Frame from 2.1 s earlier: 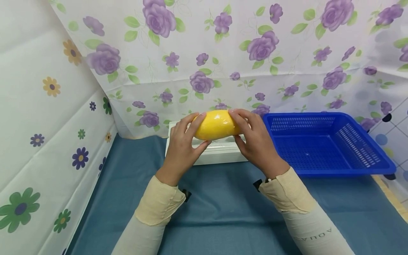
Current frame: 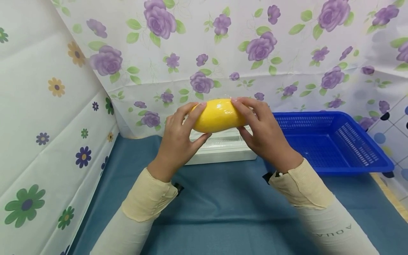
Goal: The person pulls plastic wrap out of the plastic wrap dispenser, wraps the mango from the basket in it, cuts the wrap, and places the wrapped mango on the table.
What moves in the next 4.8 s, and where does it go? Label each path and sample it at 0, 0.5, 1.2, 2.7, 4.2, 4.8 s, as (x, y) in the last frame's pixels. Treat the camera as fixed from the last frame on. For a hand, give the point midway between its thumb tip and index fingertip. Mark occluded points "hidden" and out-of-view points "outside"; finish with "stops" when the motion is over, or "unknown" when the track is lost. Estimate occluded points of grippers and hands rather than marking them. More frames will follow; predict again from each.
yellow mango: (219, 115) (219, 116) (222, 134) (225, 186) (218, 186) (222, 182)
clear plastic wrap sheet: (221, 139) (223, 140) (222, 144) (220, 169) (215, 162) (215, 160)
left hand: (206, 121) (207, 123) (207, 141) (209, 187) (209, 180) (218, 183)
right hand: (233, 115) (235, 116) (238, 133) (237, 184) (219, 185) (219, 180)

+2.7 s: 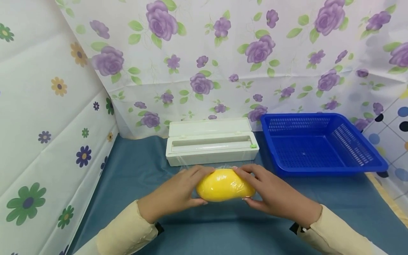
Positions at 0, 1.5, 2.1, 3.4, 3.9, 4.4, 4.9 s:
yellow mango: (224, 185) (218, 186) (221, 181) (221, 175) (218, 170) (215, 166) (214, 163)
clear plastic wrap sheet: (220, 168) (215, 162) (215, 160) (215, 159) (215, 157) stops
left hand: (209, 186) (209, 180) (218, 182) (215, 175) (214, 169) (212, 164) (212, 158)
right hand: (236, 183) (219, 185) (219, 179) (219, 173) (215, 171) (214, 166) (216, 162)

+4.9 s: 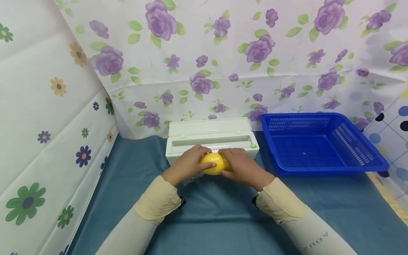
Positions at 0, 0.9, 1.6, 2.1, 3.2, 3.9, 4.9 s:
yellow mango: (214, 163) (216, 156) (215, 151) (217, 146) (216, 144) (216, 139) (217, 134)
clear plastic wrap sheet: (214, 156) (216, 152) (215, 149) (217, 146) stops
left hand: (212, 158) (213, 150) (210, 151) (208, 147) (205, 144) (205, 139) (204, 135)
right hand: (216, 162) (217, 155) (219, 147) (224, 146) (223, 144) (224, 139) (225, 135)

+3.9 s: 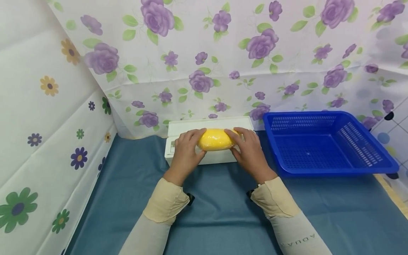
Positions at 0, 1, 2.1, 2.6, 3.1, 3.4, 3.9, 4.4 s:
yellow mango: (216, 140) (217, 135) (218, 133) (218, 132) stops
right hand: (225, 140) (226, 136) (227, 134) (229, 133) (229, 132) stops

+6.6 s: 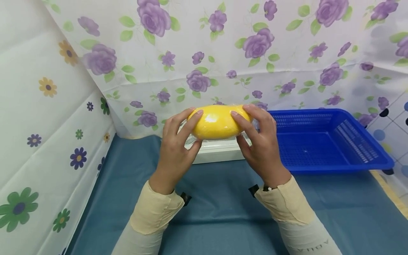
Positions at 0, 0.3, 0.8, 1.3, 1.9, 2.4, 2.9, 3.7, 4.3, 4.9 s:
yellow mango: (219, 122) (218, 120) (218, 119) (218, 119) (220, 123) (222, 140) (224, 160) (223, 184) (217, 184) (215, 181)
clear plastic wrap sheet: (219, 144) (218, 143) (218, 143) (218, 144) (219, 147) (222, 149) (224, 163) (222, 181) (219, 180) (215, 178)
left hand: (200, 125) (199, 125) (198, 124) (197, 123) (197, 127) (201, 145) (202, 166) (204, 188) (204, 186) (204, 182)
right hand: (233, 124) (233, 122) (234, 121) (234, 120) (235, 125) (237, 142) (238, 160) (239, 182) (218, 201) (214, 197)

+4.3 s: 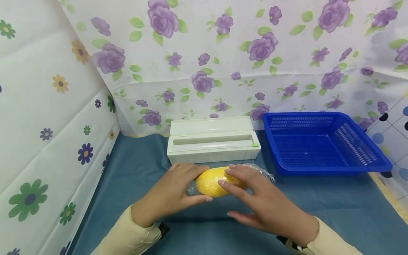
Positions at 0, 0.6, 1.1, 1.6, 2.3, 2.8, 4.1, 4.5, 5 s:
yellow mango: (221, 181) (219, 178) (218, 177) (219, 174) (218, 171) (217, 171) (216, 170) (215, 169) (216, 167)
clear plastic wrap sheet: (223, 177) (219, 175) (218, 174) (217, 171) (216, 169) (215, 169) (215, 159) stops
left hand: (209, 183) (208, 180) (209, 176) (207, 174) (204, 171) (203, 171) (210, 171) (209, 169) (209, 166)
right hand: (222, 197) (218, 193) (219, 186) (219, 180) (218, 174) (218, 172) (215, 169) (214, 169) (215, 166)

